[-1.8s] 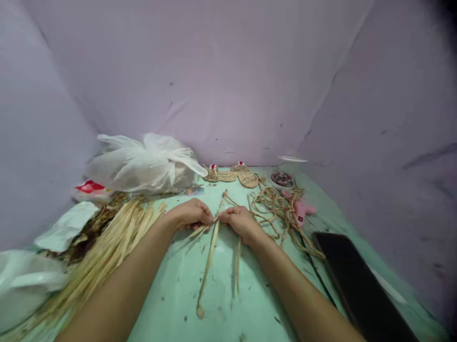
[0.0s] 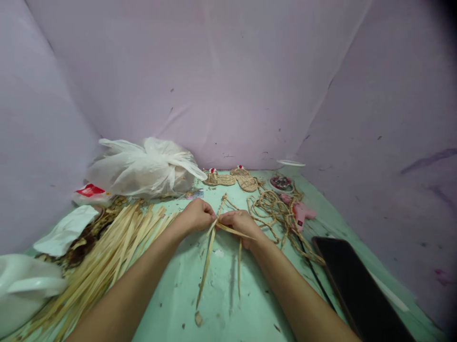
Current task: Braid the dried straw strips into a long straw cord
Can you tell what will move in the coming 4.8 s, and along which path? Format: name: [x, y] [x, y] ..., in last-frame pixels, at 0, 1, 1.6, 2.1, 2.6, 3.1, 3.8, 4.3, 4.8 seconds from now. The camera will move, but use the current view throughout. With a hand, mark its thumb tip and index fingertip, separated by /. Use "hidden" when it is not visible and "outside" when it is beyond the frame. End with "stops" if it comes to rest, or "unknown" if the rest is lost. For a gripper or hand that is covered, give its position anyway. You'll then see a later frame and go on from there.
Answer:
right hand: [220, 223]/[218, 225] [223, 223]/[222, 225] [222, 225]/[220, 228] [223, 233]/[222, 234] [220, 226]/[222, 231] [220, 227]/[218, 227] [221, 226]/[220, 229] [222, 226]/[222, 226] [222, 228]/[223, 234]

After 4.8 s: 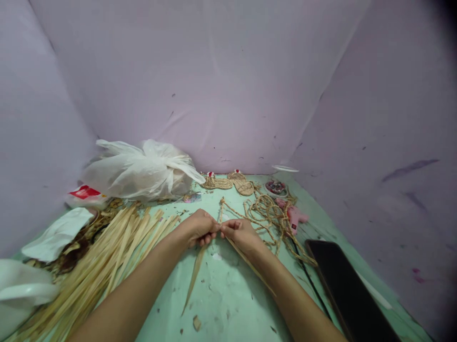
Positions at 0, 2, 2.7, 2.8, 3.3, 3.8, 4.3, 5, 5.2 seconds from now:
left hand: [222, 232]/[220, 237] [226, 252]/[226, 247] [217, 237]/[217, 242] [216, 237]/[216, 241] [220, 238]/[219, 237] [216, 238]/[217, 240] [225, 253]/[226, 251] [216, 239]/[215, 243] [215, 240]/[215, 243]
right hand: [221, 230]/[221, 236] [222, 233]/[220, 233] [226, 238]/[223, 242] [228, 239]/[225, 240] [219, 253]/[220, 253] [220, 234]/[220, 240] [222, 239]/[218, 237] [223, 239]/[220, 243] [228, 245]/[224, 244]

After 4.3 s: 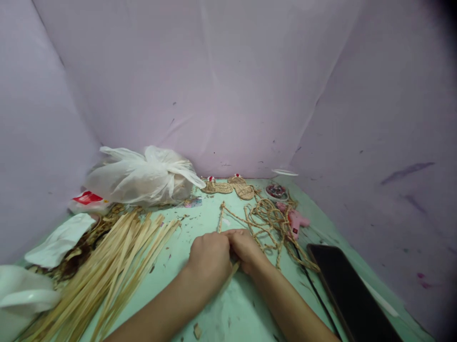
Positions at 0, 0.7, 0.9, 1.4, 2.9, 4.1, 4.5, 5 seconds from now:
left hand: [226, 258]/[227, 256] [217, 244]/[216, 248] [216, 244]/[216, 248] [220, 244]/[217, 244] [224, 261]/[224, 259] unknown
right hand: [223, 244]/[219, 242] [223, 244]/[221, 248] [229, 250]/[225, 249] [216, 268]/[219, 268] [222, 245]/[221, 243] [222, 255]/[221, 255] [230, 228]/[228, 234] [223, 245]/[222, 246]

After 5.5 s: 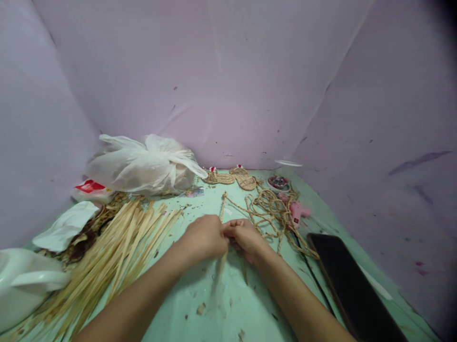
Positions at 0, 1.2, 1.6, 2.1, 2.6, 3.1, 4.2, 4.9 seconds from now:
braided straw cord: [221, 218] [223, 228] stops
dried straw strip: hidden hidden hidden hidden hidden [145, 256] [187, 266] [189, 263]
left hand: [224, 240]/[220, 243] [221, 241]/[221, 241] [220, 237]/[217, 237] [222, 236]/[217, 239] [217, 241]/[215, 245] [167, 218]/[169, 219] [202, 233]/[207, 236] [208, 242]/[209, 244]
right hand: [223, 233]/[223, 234] [223, 263]/[221, 258] [224, 206]/[225, 211] [222, 207]/[220, 215] [221, 234]/[222, 239] [220, 234]/[225, 242] [223, 234]/[224, 238] [224, 235]/[224, 240]

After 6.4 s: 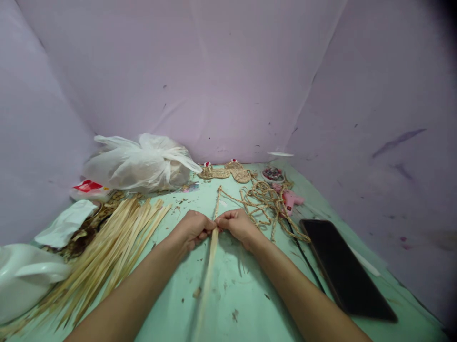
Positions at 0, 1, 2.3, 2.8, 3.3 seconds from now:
dried straw strip: [207, 280] [250, 261] [252, 268] [249, 268] [247, 278]

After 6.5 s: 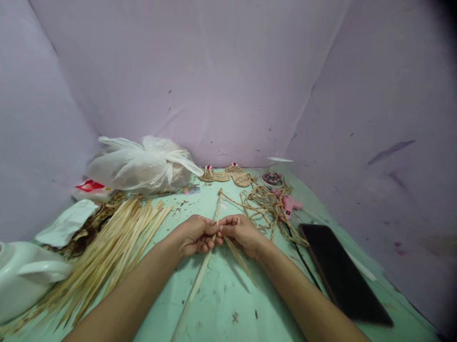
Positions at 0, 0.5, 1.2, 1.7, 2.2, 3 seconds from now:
dried straw strip: [197, 283] [206, 284] [203, 284] [202, 286] [177, 279] [233, 287]
left hand: [221, 230]/[221, 235] [215, 235]/[214, 240] [217, 234]/[218, 237] [217, 235]/[218, 242] [215, 242]/[210, 250] [216, 238]/[214, 242]
right hand: [219, 233]/[217, 233] [228, 235]/[221, 236] [229, 221]/[230, 229] [218, 230]/[218, 239] [217, 232]/[217, 239] [218, 239]/[217, 244]

